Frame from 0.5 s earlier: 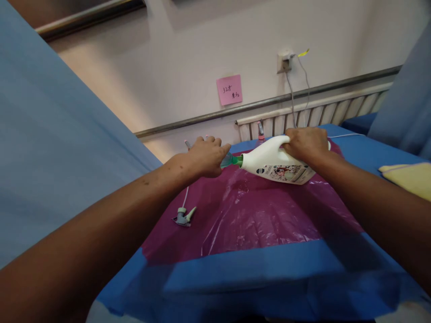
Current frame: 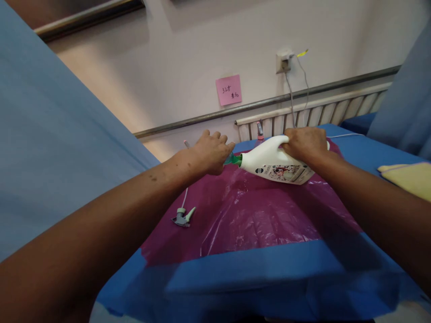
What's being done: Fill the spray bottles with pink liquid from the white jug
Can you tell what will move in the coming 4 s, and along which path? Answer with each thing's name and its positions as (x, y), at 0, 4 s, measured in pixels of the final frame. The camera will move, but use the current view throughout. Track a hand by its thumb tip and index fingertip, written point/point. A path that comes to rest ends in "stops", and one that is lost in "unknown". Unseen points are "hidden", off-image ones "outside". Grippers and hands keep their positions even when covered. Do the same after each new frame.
white detergent jug: (281, 163) (306, 158)
grey and green spray head: (182, 218) (179, 166)
right hand: (282, 142)/(285, 139) (180, 177)/(174, 175)

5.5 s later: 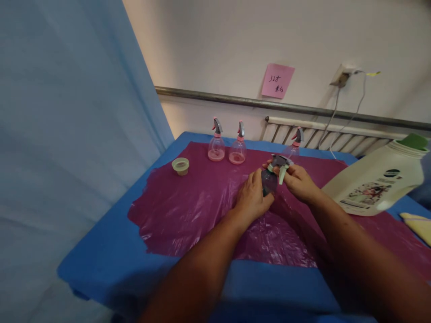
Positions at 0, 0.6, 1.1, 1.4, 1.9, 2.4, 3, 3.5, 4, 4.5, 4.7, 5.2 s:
green spray bottle body: (269, 182) (269, 182) (270, 181) (271, 180) (272, 182) (271, 184) (274, 181) (272, 184) (272, 162) (267, 153) stops
grey and green spray head: (279, 164) (280, 165) (282, 164) (283, 164) (274, 164) (273, 160) (277, 160) (277, 158) (285, 137) (276, 135) stops
left hand: (271, 194)/(267, 174) (271, 194)/(268, 172) (272, 195)/(268, 169) (272, 195)/(268, 167) (271, 193)/(271, 172) (270, 195)/(267, 175) (270, 194)/(267, 178) (271, 194)/(268, 175) (271, 189)/(257, 164) (265, 187)/(259, 168) (264, 187)/(259, 168) (262, 187)/(259, 173)
right hand: (270, 171)/(267, 167) (271, 172)/(268, 167) (277, 176)/(268, 168) (277, 177)/(268, 169) (267, 172)/(272, 167) (260, 168)/(272, 166) (274, 170)/(271, 164) (262, 169)/(271, 164) (275, 150)/(277, 148) (270, 144)/(274, 143) (277, 145)/(283, 136) (236, 135)/(242, 132)

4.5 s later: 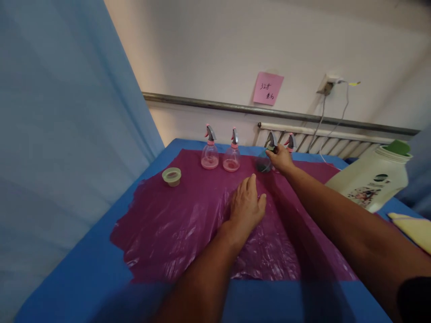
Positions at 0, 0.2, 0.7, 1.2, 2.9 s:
pink spray bottle body: (232, 160) (232, 160) (232, 162) hidden (266, 192)
grey and pink spray head: (234, 137) (234, 137) (235, 138) hidden (278, 176)
left hand: (263, 196)/(256, 176) (263, 196)/(256, 176) (260, 196)/(256, 181) (261, 190)/(255, 175) (274, 203)/(267, 186)
right hand: (265, 151)/(269, 149) (272, 151)/(277, 143) (231, 142)/(237, 140) unknown

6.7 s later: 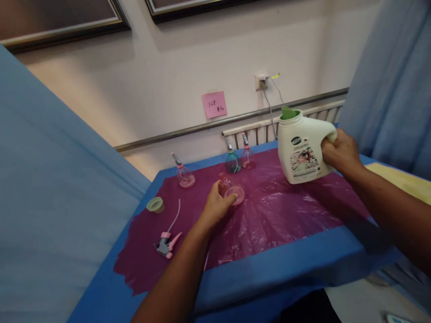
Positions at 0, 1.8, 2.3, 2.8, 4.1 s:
pink spray bottle body: (232, 192) (202, 185) (200, 186) (202, 186) (206, 185)
left hand: (236, 194)/(227, 182) (200, 198)/(201, 175) (198, 198)/(201, 176) (196, 197)/(202, 175) (194, 190)/(206, 174)

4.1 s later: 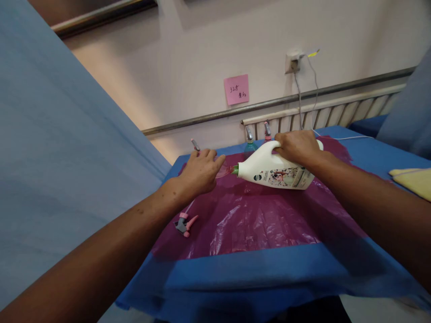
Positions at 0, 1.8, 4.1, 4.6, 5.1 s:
white detergent jug: (277, 169) (278, 168) (318, 161) stops
pink spray bottle body: (223, 171) (229, 167) (246, 182) (245, 180) (245, 191)
grey and pink spray head: (184, 224) (184, 224) (184, 224) (184, 234) (185, 174)
left hand: (210, 175)/(223, 160) (217, 167)/(231, 158) (251, 191)/(240, 174) stops

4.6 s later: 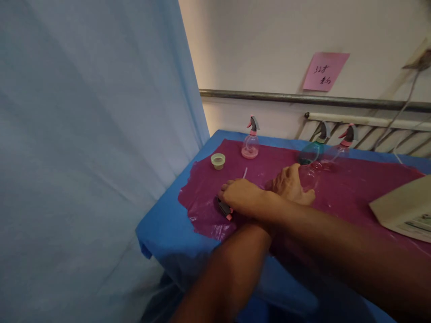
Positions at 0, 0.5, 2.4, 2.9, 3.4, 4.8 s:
pink spray bottle body: (307, 177) (303, 189) hidden (308, 183) stops
grey and pink spray head: (225, 207) (275, 142) (319, 163) (320, 160) (323, 158) (326, 153)
right hand: (227, 205)/(225, 201) (279, 149)/(272, 140) (314, 168)/(318, 165) (311, 167)/(319, 164) (328, 164)/(314, 161) (312, 165)/(322, 165)

